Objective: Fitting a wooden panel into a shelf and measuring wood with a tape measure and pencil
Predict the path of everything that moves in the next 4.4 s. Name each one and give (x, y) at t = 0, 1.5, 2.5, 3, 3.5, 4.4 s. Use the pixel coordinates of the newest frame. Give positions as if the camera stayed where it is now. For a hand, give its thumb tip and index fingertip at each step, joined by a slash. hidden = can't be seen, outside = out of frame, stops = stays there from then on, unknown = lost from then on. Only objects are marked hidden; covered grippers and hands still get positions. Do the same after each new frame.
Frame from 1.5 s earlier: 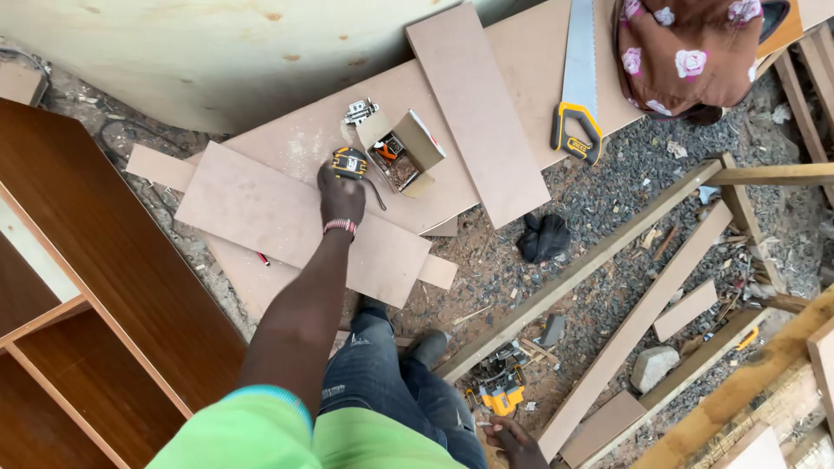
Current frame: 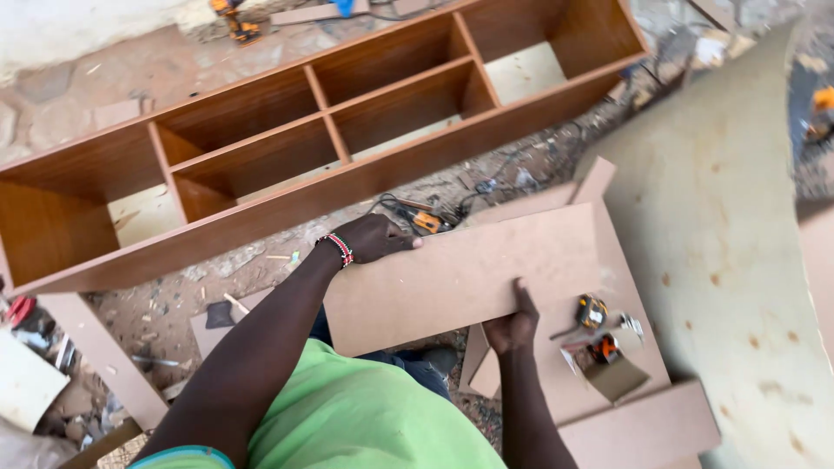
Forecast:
wide MDF panel: (459, 280) (450, 113) (424, 94) (412, 97) (405, 98) (394, 84)
left hand: (418, 245)/(408, 253) (332, 121)/(330, 134) (334, 108)/(314, 87) (334, 111)/(315, 90) (335, 111)/(316, 89) (350, 115)/(315, 84)
right hand: (520, 273)/(503, 266) (439, 80)/(436, 85) (426, 72)/(421, 78) (416, 57)/(408, 92) (417, 61)/(414, 92) (432, 58)/(430, 81)

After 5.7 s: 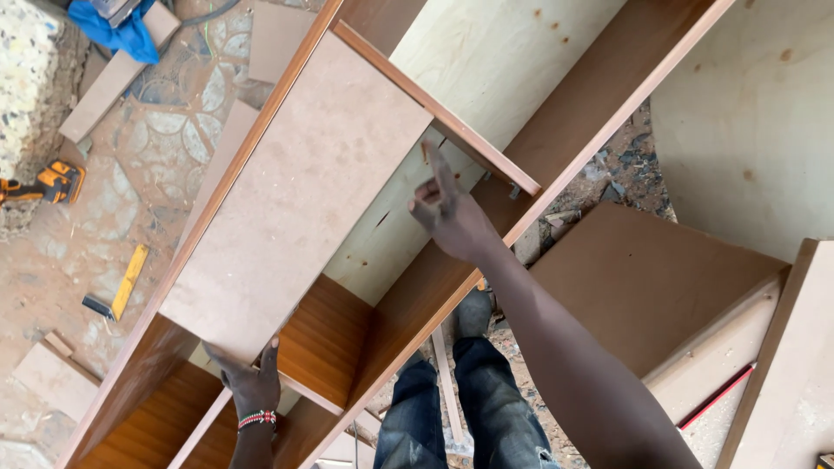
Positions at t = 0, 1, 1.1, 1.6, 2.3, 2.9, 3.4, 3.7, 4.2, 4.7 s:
wide MDF panel: (297, 195) (303, 211) (305, 209) (312, 196) (286, 228) (179, 386) (150, 422) (155, 418) (146, 435) (151, 428)
left hand: (276, 341)/(201, 342) (280, 342)/(204, 343) (281, 342)/(206, 343) (292, 333)/(232, 331) (283, 338)/(214, 338) (198, 459)/(138, 467) outside outside outside outside
right hand: (408, 198)/(429, 139) (436, 245)/(438, 245) (438, 247)/(440, 245) (461, 239)/(470, 247) (396, 165)/(391, 136) (262, 356)/(269, 303) (241, 383)/(245, 337) (253, 378)/(253, 332) (226, 398)/(241, 342) (229, 397)/(239, 347)

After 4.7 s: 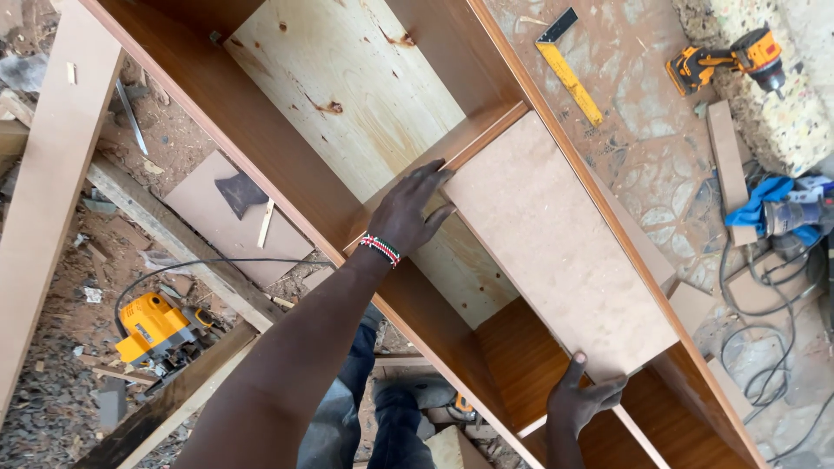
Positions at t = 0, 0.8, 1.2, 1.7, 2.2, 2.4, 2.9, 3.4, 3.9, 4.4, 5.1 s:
left hand: (455, 207)/(453, 168) (453, 205)/(448, 174) (454, 207)/(440, 160) (459, 210)/(445, 166) (459, 212)/(446, 168) (458, 210)/(444, 166) (450, 216)/(439, 159) (451, 205)/(438, 157) (449, 206)/(457, 167) (446, 207)/(457, 167) (436, 209)/(440, 164)
right hand: (581, 354)/(625, 379) (581, 351)/(628, 376) (581, 352)/(627, 373) (581, 350)/(590, 351) (605, 327)/(606, 354) (607, 327)/(637, 375) (605, 325)/(635, 377) (605, 324)/(639, 378) (603, 325)/(641, 380) (596, 320)/(632, 375) (630, 375)/(631, 381)

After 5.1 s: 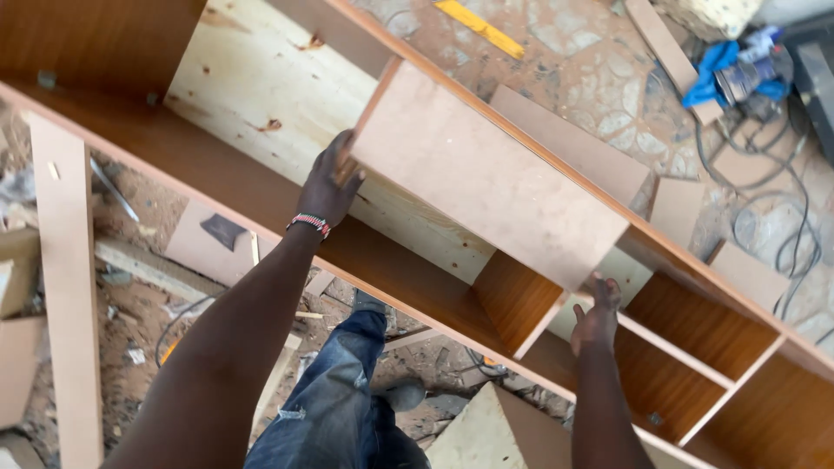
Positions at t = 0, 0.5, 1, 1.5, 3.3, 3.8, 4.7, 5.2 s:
wide MDF panel: (485, 175) (492, 176) (492, 176) (492, 176) (492, 176) (465, 185) (511, 181) (499, 232)
left hand: (362, 175)/(350, 134) (332, 226)/(303, 202) outside outside (413, 357)/(404, 339) (416, 194)/(381, 188) (415, 144)/(385, 111) (364, 172)/(370, 152)
right hand: (597, 271)/(610, 279) (433, 453)/(435, 440) outside outside outside unknown

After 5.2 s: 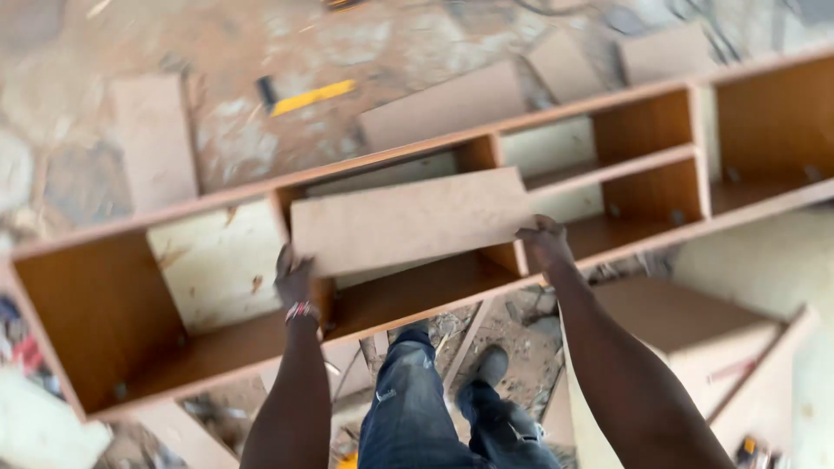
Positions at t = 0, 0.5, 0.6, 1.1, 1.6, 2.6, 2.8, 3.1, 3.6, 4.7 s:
wide MDF panel: (410, 221) (584, 444) outside outside outside (719, 429) (750, 457) (707, 437) (703, 434) (709, 441)
narrow MDF strip: (762, 378) (762, 378) (762, 378) (762, 378) (762, 378) (762, 378) (733, 418) (754, 415) (731, 405) (687, 383)
red pencil: (730, 371) (730, 371) (730, 371) (730, 371) (730, 371) (730, 371) (730, 371) (730, 371) (730, 371) (720, 339)
left hand: (313, 262)/(305, 248) (434, 329)/(438, 308) (480, 354)/(482, 332) outside (634, 457)/(604, 431) (738, 339)/(747, 331) (735, 363)/(758, 351) (722, 389)/(766, 366) (700, 377)/(741, 346) (699, 338)/(698, 336)
right hand: (519, 238)/(521, 230) outside outside outside outside outside outside outside outside outside

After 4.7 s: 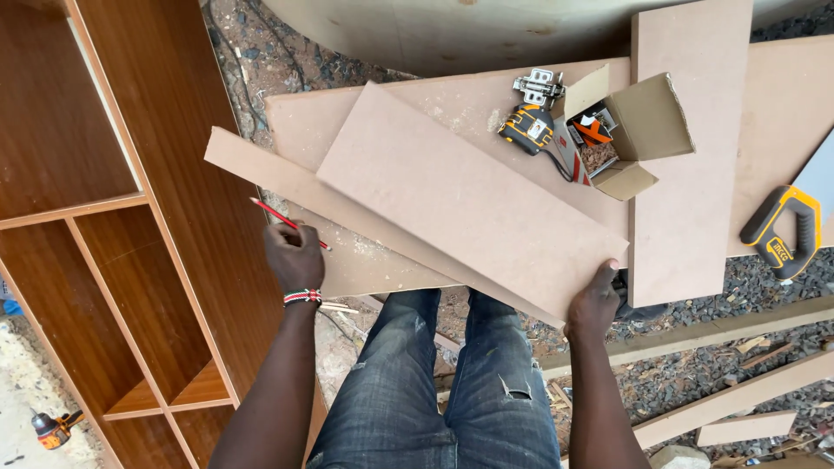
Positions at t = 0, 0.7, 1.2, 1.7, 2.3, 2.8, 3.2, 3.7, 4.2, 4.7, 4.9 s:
wide MDF panel: (469, 202) (443, 214) (444, 212) (379, 232) (396, 203) (404, 211) (403, 200) stops
narrow MDF strip: (378, 228) (285, 178) (275, 181) (218, 269) (234, 259) (240, 255) (231, 260) stops
yellow and black tape measure: (526, 128) (526, 128) (526, 128) (526, 128) (526, 128) (546, 114) (547, 134) (517, 289) (511, 279) (480, 317) (468, 300)
red pencil: (289, 223) (237, 121) (257, 153) (193, 253) (208, 245) (214, 223) (459, 103) (570, 87) (529, 277) (500, 301) (490, 293)
metal cabinet hinge: (538, 87) (538, 87) (538, 87) (538, 87) (538, 87) (538, 87) (538, 87) (557, 99) stops
left hand: (304, 226)/(298, 233) (287, 144)/(212, 116) (308, 193)/(224, 143) (247, 262)/(174, 260) (264, 251)/(192, 257) (267, 229)/(206, 226) (453, 121)/(460, 93) (545, 102)/(553, 70) (533, 283)/(533, 265) (511, 338)/(488, 304) (489, 314)/(474, 288)
right hand: (611, 255)/(578, 273) (560, 297)/(576, 284) (546, 269)/(588, 279) (495, 236)/(540, 222) (518, 178)/(557, 141) (542, 133)/(560, 93) (537, 161)/(557, 113) (534, 298)/(537, 270) (527, 280)/(532, 302) (500, 300)/(496, 303) (513, 279)/(508, 280)

